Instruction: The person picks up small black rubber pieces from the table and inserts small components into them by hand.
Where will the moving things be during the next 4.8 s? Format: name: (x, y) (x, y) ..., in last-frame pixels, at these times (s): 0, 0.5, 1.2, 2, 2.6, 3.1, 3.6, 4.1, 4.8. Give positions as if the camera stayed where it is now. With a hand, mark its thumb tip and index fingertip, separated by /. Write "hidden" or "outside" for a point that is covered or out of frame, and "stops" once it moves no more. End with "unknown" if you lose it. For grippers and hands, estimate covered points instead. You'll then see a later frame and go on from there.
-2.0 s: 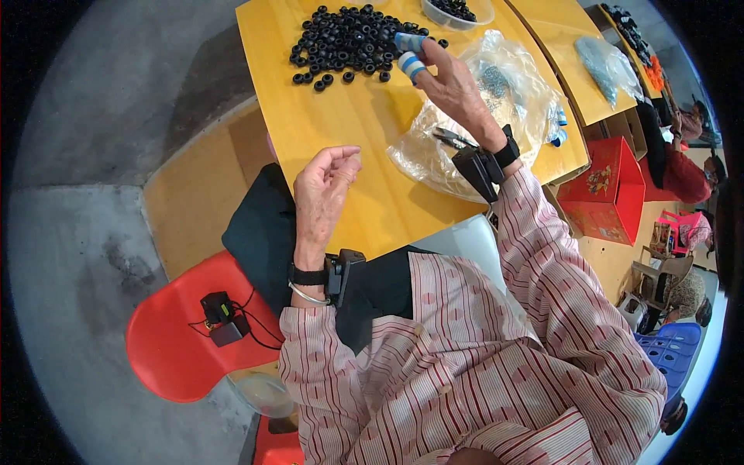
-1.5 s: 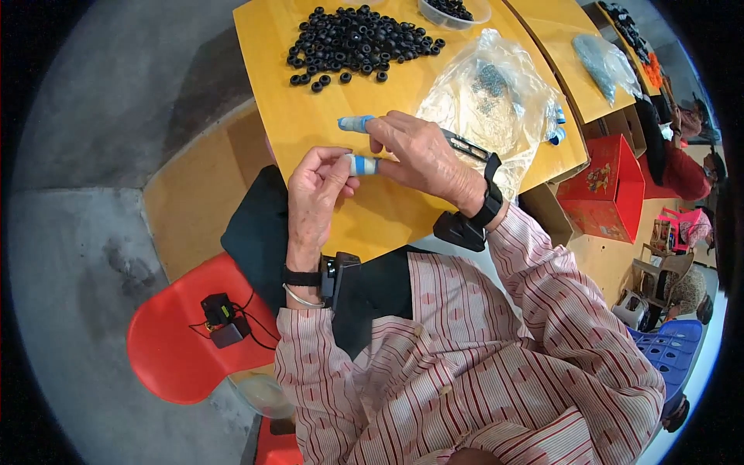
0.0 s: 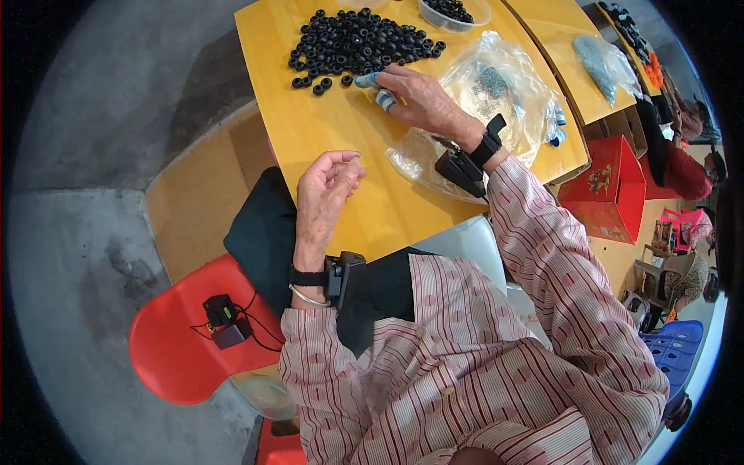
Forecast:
right hand: (389, 101)/(379, 83) (387, 114)/(376, 95) (402, 189)/(388, 169) (401, 199)/(394, 172) (442, 176)/(435, 155) (491, 155)/(487, 135) (504, 149)/(502, 127) (506, 134)/(509, 120) (491, 122)/(492, 103)

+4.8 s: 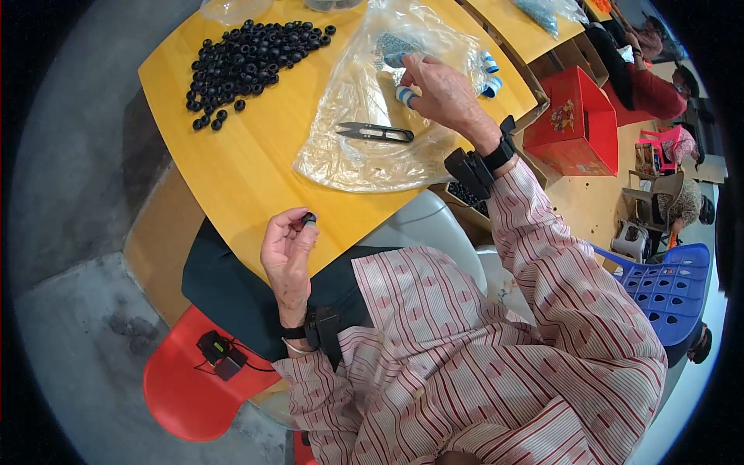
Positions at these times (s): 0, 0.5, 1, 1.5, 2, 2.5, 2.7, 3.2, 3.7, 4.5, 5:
right hand: (412, 91)/(408, 71) (417, 100)/(407, 79) (412, 100)/(389, 84) (414, 90)/(399, 75) (420, 91)/(406, 75) (410, 107)/(374, 86) (417, 119)/(373, 105) (414, 125)/(379, 107) (407, 128)/(381, 109) (356, 199)/(322, 185) (344, 195)/(317, 188)

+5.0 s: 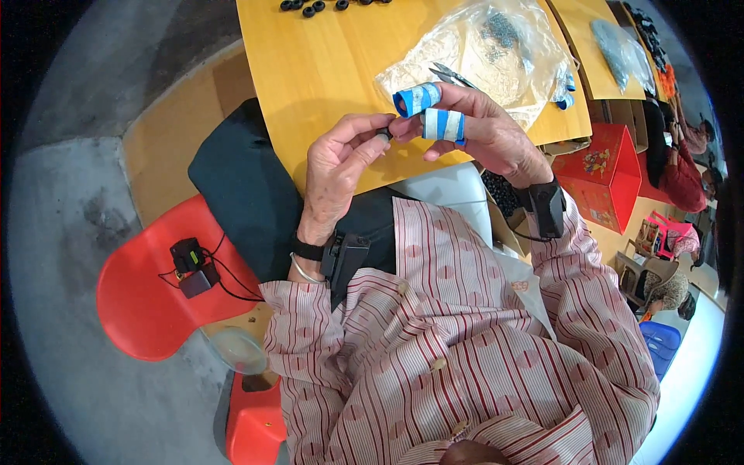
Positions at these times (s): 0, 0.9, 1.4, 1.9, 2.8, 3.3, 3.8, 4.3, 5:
small black rubber wheel: (384, 134) (369, 127) (371, 126) (370, 131) (341, 116) (354, 120) (366, 133) stops
left hand: (382, 144)/(387, 119) (363, 136)/(367, 114) (367, 137)/(370, 114) (364, 138)/(368, 118) (332, 125)/(341, 108) (349, 126)/(359, 110) (364, 137)/(366, 120) stops
right hand: (439, 118)/(404, 104) (420, 139)/(397, 120) (420, 139)/(396, 123) (429, 136)/(405, 121) (408, 168)/(393, 157) (421, 165)/(396, 157) (413, 168)/(381, 151) (403, 107)/(381, 85) (423, 57)/(409, 42)

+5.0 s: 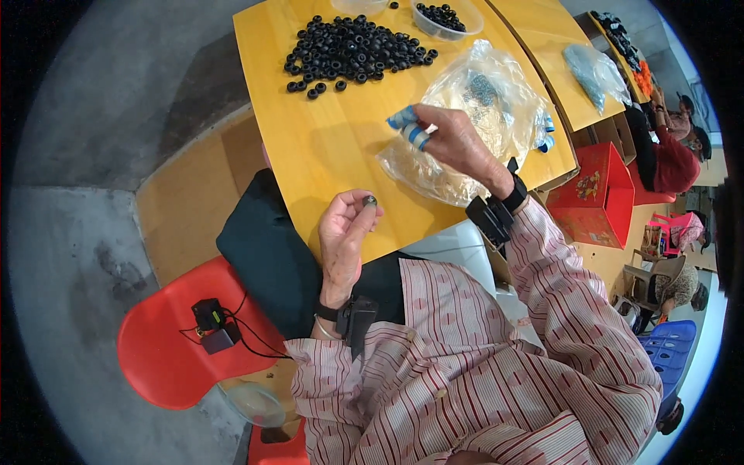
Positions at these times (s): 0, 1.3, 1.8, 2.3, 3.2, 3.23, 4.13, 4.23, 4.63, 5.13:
small black rubber wheel: (370, 201) (361, 193) (346, 193) (346, 190) (352, 194) (352, 195) (371, 198) stops
small black plastic bracket: hidden (383, 134) (365, 191) (366, 195) (366, 203) (367, 203) (382, 191) (383, 193) (382, 197) (382, 200)
left hand: (372, 207)/(368, 195) (361, 199)/(356, 187) (349, 199)/(342, 185) (351, 195)/(341, 182) (356, 202)/(347, 186) (358, 202)/(348, 186) (376, 209)/(370, 190) stops
right hand: (412, 131)/(399, 118) (390, 134)/(377, 99) (390, 197)/(372, 178) (387, 206)/(369, 189) (378, 206)/(368, 170) (378, 206)/(368, 170) (394, 189)/(382, 152) (394, 192)/(380, 154) (400, 194)/(389, 178) (403, 199)/(389, 184)

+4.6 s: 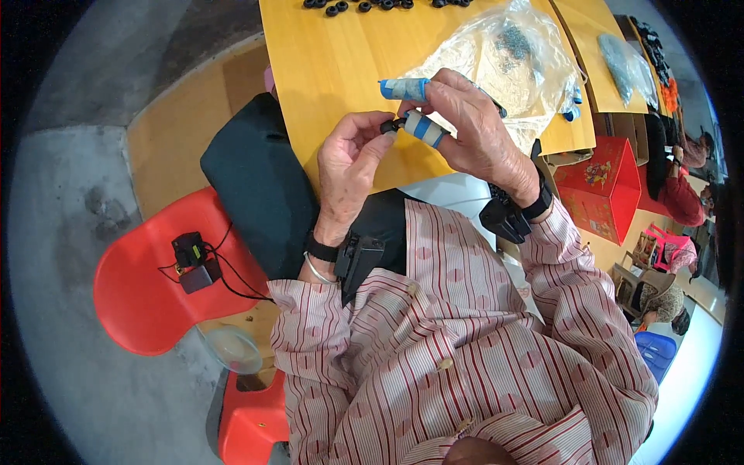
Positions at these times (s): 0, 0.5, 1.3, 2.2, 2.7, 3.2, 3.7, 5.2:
small black rubber wheel: (388, 127) (389, 128) (394, 133) (410, 154) (415, 166) (419, 177) (422, 167) (415, 201)
small black plastic bracket: (400, 122) (399, 126) (402, 130) (419, 155) (424, 168) (423, 172) (422, 177) (418, 210)
left hand: (390, 136)/(388, 118) (390, 140)/(388, 119) (397, 143)/(394, 126) (410, 157)/(414, 143) (414, 166)/(423, 155) (418, 178)/(428, 164) (403, 169)/(405, 141) (433, 237)/(412, 178)
right hand: (420, 123)/(412, 100) (422, 129)/(411, 108) (420, 129)/(404, 100) (426, 172)/(406, 146) (429, 183)/(406, 160) (429, 190)/(412, 172) (422, 194)/(425, 155) (429, 232)/(437, 189)

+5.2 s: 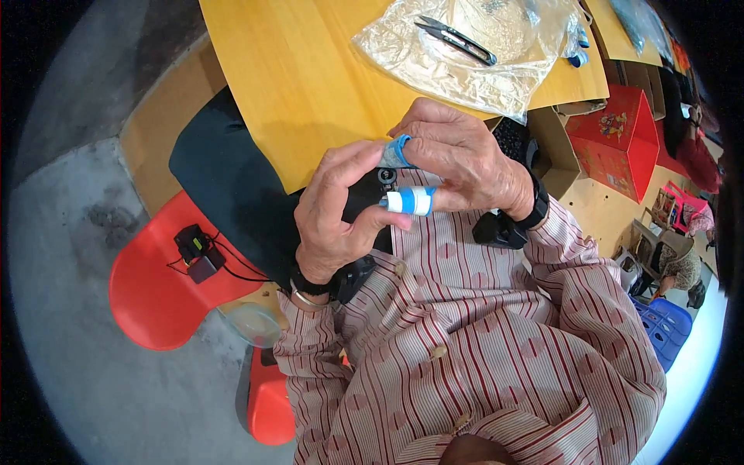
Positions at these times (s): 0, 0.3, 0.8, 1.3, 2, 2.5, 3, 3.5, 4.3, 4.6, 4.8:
small black rubber wheel: (386, 176) (385, 175) (383, 176) (385, 178) (376, 167) hidden hidden hidden (381, 183) (382, 185) (385, 191)
small black plastic bracket: (389, 186) (389, 184) hidden hidden (389, 168) (388, 167) (388, 166) (387, 165) hidden hidden hidden
left hand: (412, 215)/(376, 152) (409, 212)/(374, 153) (409, 210)/(372, 153) (413, 216)/(375, 156) (387, 203)/(356, 146) (373, 163)/(374, 168) (369, 155)/(372, 163) (374, 164)/(375, 173) (412, 221)/(375, 150) (413, 224)/(378, 152) (416, 228)/(379, 157)
right hand: (407, 209)/(411, 159) (401, 209)/(409, 159) (398, 206)/(403, 164) (397, 210)/(406, 170) (397, 188)/(403, 155) (410, 178)/(401, 152) (413, 170)/(397, 147) (407, 181)/(399, 154) (395, 208)/(399, 172) (397, 210)/(405, 173) (399, 217)/(407, 179)

